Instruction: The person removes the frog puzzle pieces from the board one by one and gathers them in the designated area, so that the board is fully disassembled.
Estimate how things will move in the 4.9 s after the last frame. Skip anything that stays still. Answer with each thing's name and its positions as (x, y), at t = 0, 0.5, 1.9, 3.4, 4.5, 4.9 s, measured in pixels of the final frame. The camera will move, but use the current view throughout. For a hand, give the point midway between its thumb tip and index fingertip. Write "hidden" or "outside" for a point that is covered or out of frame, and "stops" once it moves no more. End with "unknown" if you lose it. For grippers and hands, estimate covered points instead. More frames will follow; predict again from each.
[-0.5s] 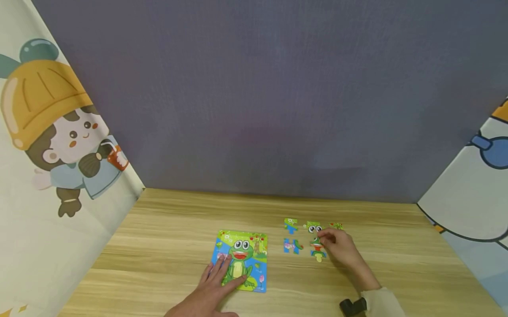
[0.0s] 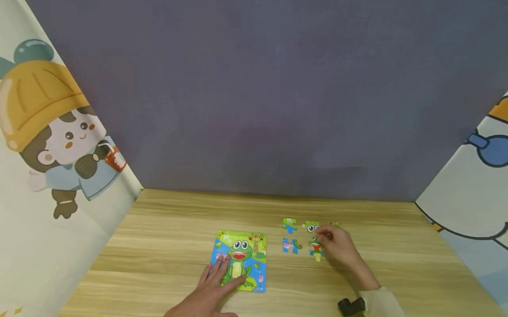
blue and green pond-edge puzzle piece: (257, 256) (257, 256) (257, 255) (258, 252) (312, 233) (326, 230)
left hand: (246, 298) (247, 298) (261, 293) (261, 295) (267, 284) (267, 284)
right hand: (319, 237) (294, 239) (257, 261) (263, 247) (317, 226) (332, 225)

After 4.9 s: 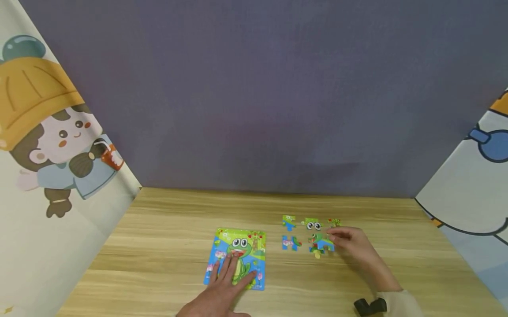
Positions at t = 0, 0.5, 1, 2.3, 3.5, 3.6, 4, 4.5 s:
blue and green pond-edge puzzle piece: (324, 242) (337, 243) (340, 246) (340, 238) stops
corner puzzle piece with lotus and lily pad: (210, 271) (210, 271) (210, 271) hidden (222, 263) stops
left hand: (258, 297) (258, 297) (257, 298) (249, 265) (226, 259) stops
right hand: (332, 236) (344, 237) (347, 241) (294, 227) (230, 266) (230, 267) (229, 268) (229, 263)

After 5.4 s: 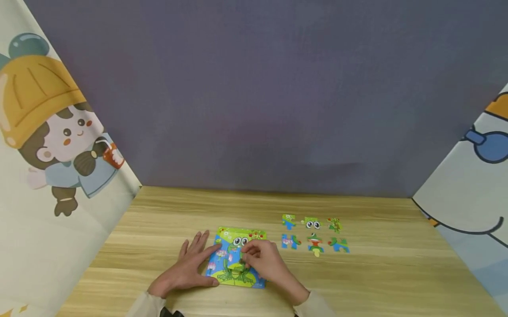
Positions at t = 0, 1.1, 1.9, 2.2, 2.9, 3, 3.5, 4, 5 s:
corner puzzle piece with lotus and lily pad: (235, 260) (283, 273) (288, 274) stops
right hand: (243, 258) (290, 270) (298, 271) (291, 263) (238, 270) (236, 272) (236, 277) (236, 278) (237, 271)

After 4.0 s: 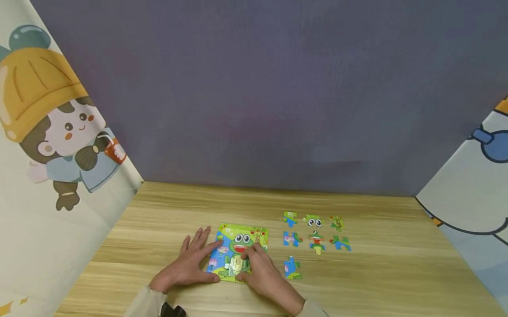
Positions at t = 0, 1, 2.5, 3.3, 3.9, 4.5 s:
frog belly and legs puzzle piece: (236, 267) (235, 266) (290, 261) (322, 268) stops
right hand: (239, 272) (241, 266) (297, 255) (329, 265) (331, 260) (291, 244)

